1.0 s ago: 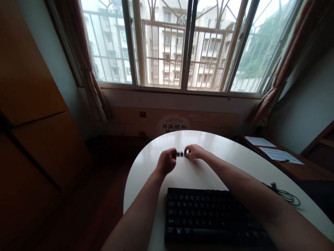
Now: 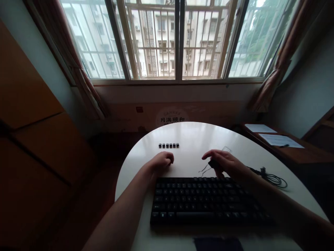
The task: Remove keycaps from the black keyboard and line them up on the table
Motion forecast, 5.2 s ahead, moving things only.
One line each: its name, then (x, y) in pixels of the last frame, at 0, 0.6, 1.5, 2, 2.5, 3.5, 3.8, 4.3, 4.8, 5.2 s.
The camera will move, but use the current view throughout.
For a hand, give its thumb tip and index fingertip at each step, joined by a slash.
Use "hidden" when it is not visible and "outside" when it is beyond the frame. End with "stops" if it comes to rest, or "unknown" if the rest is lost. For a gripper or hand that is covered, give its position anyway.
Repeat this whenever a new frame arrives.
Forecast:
wire keycap puller: (214, 163) (210, 166) (205, 165) (206, 173) (212, 164) (212, 169) (214, 174) hidden hidden hidden
black keycap: hidden hidden (196, 176) (195, 176) (197, 163) (199, 164) (201, 166) (200, 164) (186, 148) (182, 144)
left hand: (167, 164)/(172, 164) (170, 161)/(172, 162) (180, 169)/(179, 173) (182, 169)/(182, 174) (194, 161)/(192, 166) (201, 166)/(194, 167) (203, 169)/(195, 170) (189, 164)/(184, 169) (183, 169)/(179, 170) (182, 169)/(179, 170)
right hand: (211, 151)/(202, 159) (205, 170)/(202, 166) (201, 168)/(201, 172) (199, 177)/(199, 177) (207, 166)/(206, 168) (210, 167)/(202, 167) (201, 172)/(198, 166) (201, 169)/(198, 164) (186, 151)/(186, 150) (183, 146)/(182, 145)

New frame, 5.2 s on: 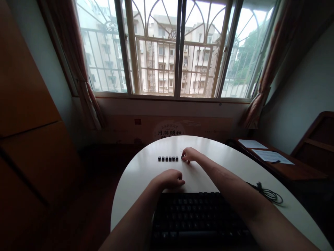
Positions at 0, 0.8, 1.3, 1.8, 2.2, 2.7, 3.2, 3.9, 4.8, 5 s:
wire keycap puller: hidden hidden hidden hidden hidden (228, 165) (235, 165) (209, 185) stops
left hand: (184, 184)/(180, 186) (184, 184)/(181, 186) (184, 184)/(181, 185) (184, 184)/(181, 185) (183, 183)/(182, 184) (184, 181)/(182, 184) (184, 179)/(180, 182) (183, 177)/(180, 181) stops
right hand: (183, 160)/(182, 159) (181, 162)/(180, 160) (182, 162)/(180, 159) (181, 162)/(179, 159) (181, 157)/(181, 152) (230, 150)/(218, 163) (233, 168)/(228, 166) (210, 189)/(201, 185) (209, 187)/(200, 182) (209, 185)/(200, 181)

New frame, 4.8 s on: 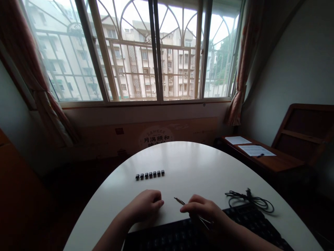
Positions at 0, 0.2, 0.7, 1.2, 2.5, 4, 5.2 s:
wire keycap puller: (194, 213) (193, 212) (190, 214) (189, 214) (196, 205) (196, 205) (203, 208)
black keycap: hidden hidden hidden hidden (187, 223) (187, 223) (185, 213)
left hand: (164, 202)/(160, 208) (164, 202)/(159, 208) (163, 200)/(158, 204) (162, 197)/(156, 202) (166, 203)/(160, 209) (165, 203)/(160, 209) (170, 199)/(162, 210)
right hand: (192, 218)/(181, 213) (192, 215)/(180, 212) (191, 220)/(178, 215) (191, 222)/(178, 215) (193, 206)/(193, 213) (193, 204)/(193, 211) (196, 213)/(196, 215)

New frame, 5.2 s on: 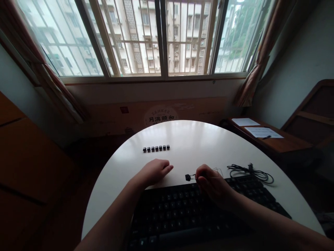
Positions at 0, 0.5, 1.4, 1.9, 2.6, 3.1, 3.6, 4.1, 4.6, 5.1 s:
wire keycap puller: (205, 174) (204, 185) (192, 185) hidden hidden hidden hidden (222, 166) (209, 169) (213, 167)
black keycap: (188, 178) (184, 171) (182, 176) (177, 150) (171, 147) stops
left hand: (174, 167)/(166, 175) (186, 176)/(180, 180) (184, 180)/(187, 185) (171, 170)/(165, 181) (171, 174)/(165, 182) (170, 174)/(164, 182) (170, 174)/(164, 181) (172, 172)/(165, 180) (175, 176)/(165, 183) (176, 174)/(165, 180)
right hand: (198, 178)/(197, 180) (200, 187)/(198, 192) (186, 180)/(179, 175) (177, 153)/(176, 152) (172, 149)/(170, 147) (172, 149)/(170, 147) (172, 144)/(171, 141) (223, 151)/(207, 164) (201, 171)/(197, 172) (205, 167)/(202, 171)

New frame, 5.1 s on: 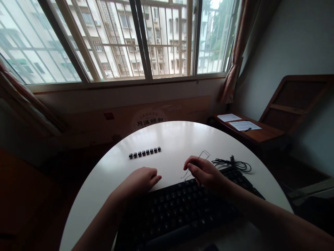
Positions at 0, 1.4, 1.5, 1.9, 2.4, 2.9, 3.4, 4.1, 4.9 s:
wire keycap puller: (195, 165) (187, 174) (188, 173) (189, 172) (193, 172) (194, 170) (196, 170) (190, 171) (188, 180)
left hand: (163, 177)/(153, 185) (162, 176)/(152, 185) (162, 176)/(152, 185) (162, 177)/(152, 186) (162, 178)/(152, 186) (163, 179)/(152, 187) (163, 179)/(152, 187) (164, 180)/(154, 188) (172, 190)/(161, 192)
right hand: (187, 167)/(185, 171) (181, 182)/(176, 177) (181, 178)/(178, 177) (182, 179)/(181, 175) (184, 180)/(185, 176) (185, 178)/(187, 177) (188, 176)/(188, 175) (183, 174)/(186, 176) (180, 189)/(184, 187)

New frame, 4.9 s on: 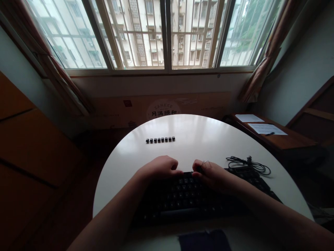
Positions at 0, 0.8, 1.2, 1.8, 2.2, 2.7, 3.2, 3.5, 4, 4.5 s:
wire keycap puller: (201, 168) (209, 160) (204, 174) (203, 169) hidden hidden hidden hidden hidden hidden
black keycap: (190, 174) (193, 161) (185, 165) (186, 167) (186, 167) (188, 153) (176, 137) stops
left hand: (184, 174)/(173, 175) (183, 173)/(174, 174) (188, 167)/(184, 171) (188, 171)/(186, 174) (187, 173)/(185, 175) (176, 166)/(173, 166) (172, 168)/(169, 170) stops
right hand: (193, 174)/(196, 174) (201, 160)/(202, 164) (201, 176)/(197, 179) (198, 168)/(189, 164) (190, 173)/(185, 169) (188, 156)/(187, 154) (177, 140)/(177, 139) (177, 140)/(176, 139) stops

